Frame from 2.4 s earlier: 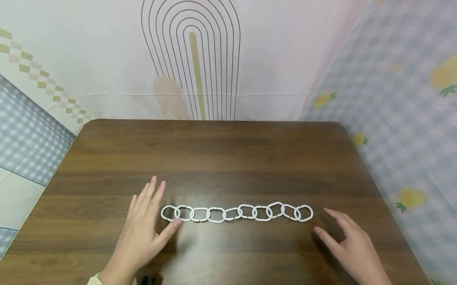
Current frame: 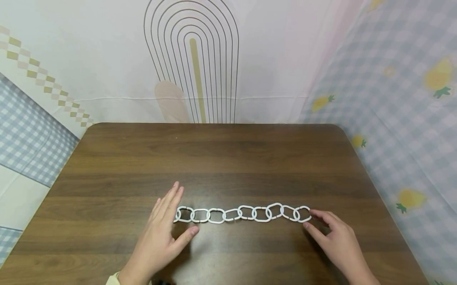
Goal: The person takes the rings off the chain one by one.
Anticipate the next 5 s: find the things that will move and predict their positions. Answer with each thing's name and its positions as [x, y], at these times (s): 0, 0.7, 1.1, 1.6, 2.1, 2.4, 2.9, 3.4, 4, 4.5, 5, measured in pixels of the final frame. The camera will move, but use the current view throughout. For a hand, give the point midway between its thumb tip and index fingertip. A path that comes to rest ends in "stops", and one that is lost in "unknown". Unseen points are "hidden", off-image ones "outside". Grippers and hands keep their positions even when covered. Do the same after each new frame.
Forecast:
left hand: [192, 207] [197, 206] [202, 207] [206, 209] [207, 209] [208, 208] [208, 208] [209, 208] [212, 209] [215, 209] [219, 209]

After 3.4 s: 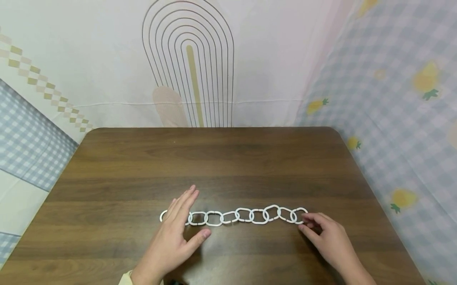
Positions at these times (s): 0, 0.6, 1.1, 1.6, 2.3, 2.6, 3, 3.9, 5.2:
left hand: [206, 210] [209, 211] [212, 211] [216, 211] [218, 211] [219, 212] [220, 213] [227, 213] [238, 219]

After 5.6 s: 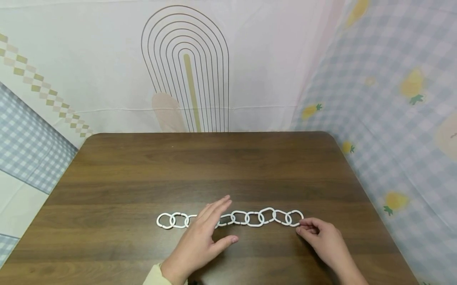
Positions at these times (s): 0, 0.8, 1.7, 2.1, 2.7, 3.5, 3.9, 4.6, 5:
left hand: [236, 219] [249, 218] [259, 217] [261, 218] [265, 219] [270, 221] [273, 223] [274, 216] [275, 214]

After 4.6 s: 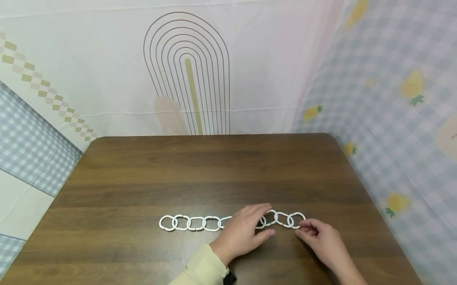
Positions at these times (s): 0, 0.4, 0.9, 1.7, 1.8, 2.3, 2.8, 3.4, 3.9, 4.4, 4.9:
left hand: [274, 218] [276, 216] [279, 214] [281, 211] [282, 211] [283, 212] [282, 211] [283, 212] [282, 210] [280, 209] [278, 210]
right hand: [298, 229] [298, 228] [300, 229] [302, 222] [302, 222] [302, 219] [302, 218] [302, 219] [303, 221] [300, 221] [299, 218]

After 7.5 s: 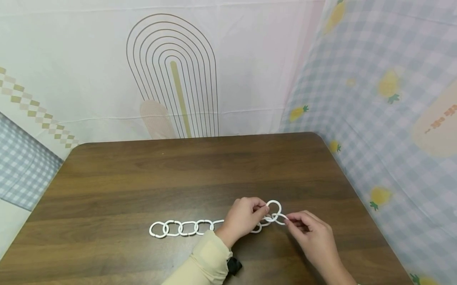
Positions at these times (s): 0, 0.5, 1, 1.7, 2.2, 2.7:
white plastic ring: [280, 219] [279, 218] [277, 219] [275, 219] [275, 215] [269, 212]
left hand: [270, 209] [269, 210] [268, 210] [265, 209] [261, 208] [258, 204]
right hand: [288, 219] [287, 220] [286, 220] [283, 221] [283, 215] [278, 212]

